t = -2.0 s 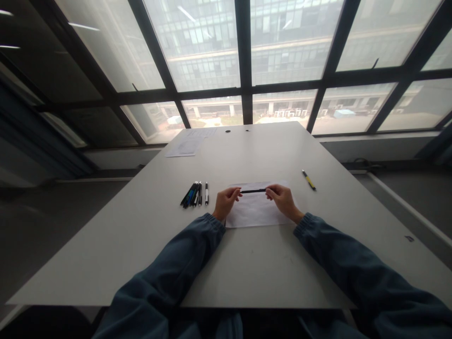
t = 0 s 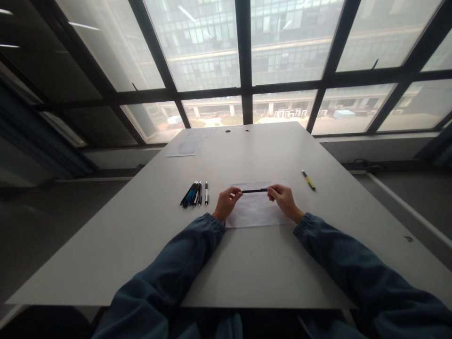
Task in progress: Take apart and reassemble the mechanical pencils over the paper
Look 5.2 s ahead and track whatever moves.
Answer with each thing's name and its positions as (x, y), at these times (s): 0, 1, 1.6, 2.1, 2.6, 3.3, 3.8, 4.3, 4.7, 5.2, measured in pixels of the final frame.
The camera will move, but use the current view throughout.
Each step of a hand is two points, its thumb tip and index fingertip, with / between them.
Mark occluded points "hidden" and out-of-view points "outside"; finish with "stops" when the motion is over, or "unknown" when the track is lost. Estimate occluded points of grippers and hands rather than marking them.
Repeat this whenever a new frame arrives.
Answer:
black mechanical pencil barrel: (256, 190) (256, 191) (256, 191) (256, 191) (255, 191) (259, 188) (259, 188) (273, 182) (265, 183) (262, 189)
right hand: (268, 188)/(268, 192) (269, 188)/(268, 192) (269, 188)/(268, 192) (267, 189)/(267, 194) (268, 189)/(268, 193) (272, 186)/(270, 188) (272, 186)/(271, 188) (287, 180)/(286, 183) (274, 185)/(273, 184) (272, 192)/(270, 190)

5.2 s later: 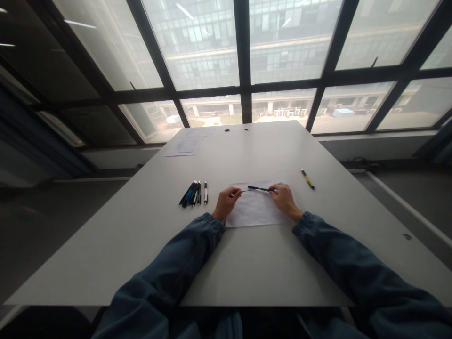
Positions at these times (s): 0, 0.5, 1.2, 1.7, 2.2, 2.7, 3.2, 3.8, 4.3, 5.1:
thin inner pencil tube: (245, 191) (244, 191) (252, 197) (262, 192) (263, 189) (260, 192) stops
left hand: (242, 191)/(242, 193) (242, 191)/(243, 195) (250, 201)/(248, 199) (246, 195)/(247, 197) (243, 193)/(244, 194) (248, 200)/(249, 202) (247, 201)/(249, 200) (246, 202)/(246, 201) (246, 200)/(247, 200) (242, 196)/(243, 195)
right hand: (271, 191)/(269, 190) (265, 191)/(264, 190) (255, 198)/(254, 196) (267, 186)/(268, 189) (269, 185)/(267, 187) (263, 189)/(262, 191) (259, 199)/(253, 197) (264, 196)/(256, 193) (265, 197)/(262, 197) (265, 196)/(263, 197)

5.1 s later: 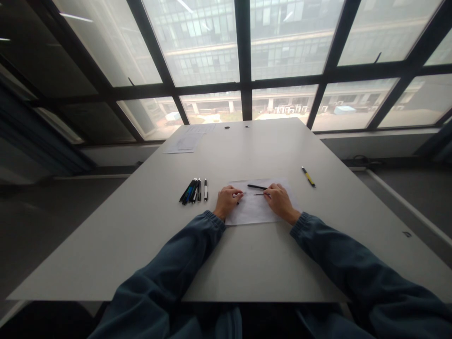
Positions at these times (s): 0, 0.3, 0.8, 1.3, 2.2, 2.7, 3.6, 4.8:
thin inner pencil tube: (259, 194) (259, 196) (254, 194) (254, 194) (254, 197) (255, 195) (256, 196) (252, 200)
left hand: (242, 194)/(243, 193) (241, 195)/(241, 194) (245, 194)/(245, 194) (246, 194)/(246, 194) (250, 199)/(249, 197) (245, 193)/(248, 190) (241, 203)/(241, 204) (248, 202)/(249, 201)
right hand: (265, 194)/(263, 195) (265, 194)/(264, 196) (261, 194)/(261, 196) (261, 194)/(261, 197) (257, 198)/(256, 199) (259, 196)/(258, 198) (259, 196)/(259, 198) (256, 200)/(255, 202)

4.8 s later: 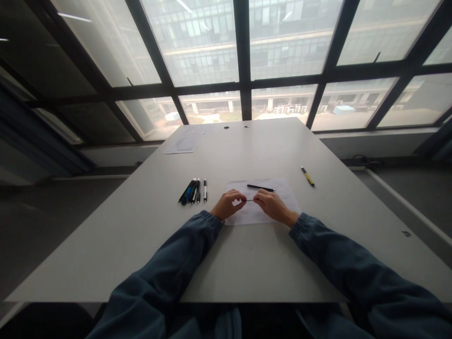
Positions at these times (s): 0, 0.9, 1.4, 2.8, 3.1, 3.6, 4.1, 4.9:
thin inner pencil tube: (251, 201) (250, 200) (246, 191) (239, 184) (240, 185) (243, 190) hidden hidden
left hand: (246, 202)/(247, 202) (248, 200)/(248, 201) (240, 193)/(241, 194) (234, 188)/(234, 189) (235, 189)/(235, 190) (240, 192)/(241, 192) (242, 193)/(243, 194) (244, 196)/(245, 194)
right hand: (255, 200)/(254, 202) (254, 201)/(253, 203) (268, 190)/(263, 184) (268, 188)/(265, 187) (269, 188)/(265, 186) (263, 191)/(260, 191) (259, 193)/(255, 192) (257, 196)/(254, 195)

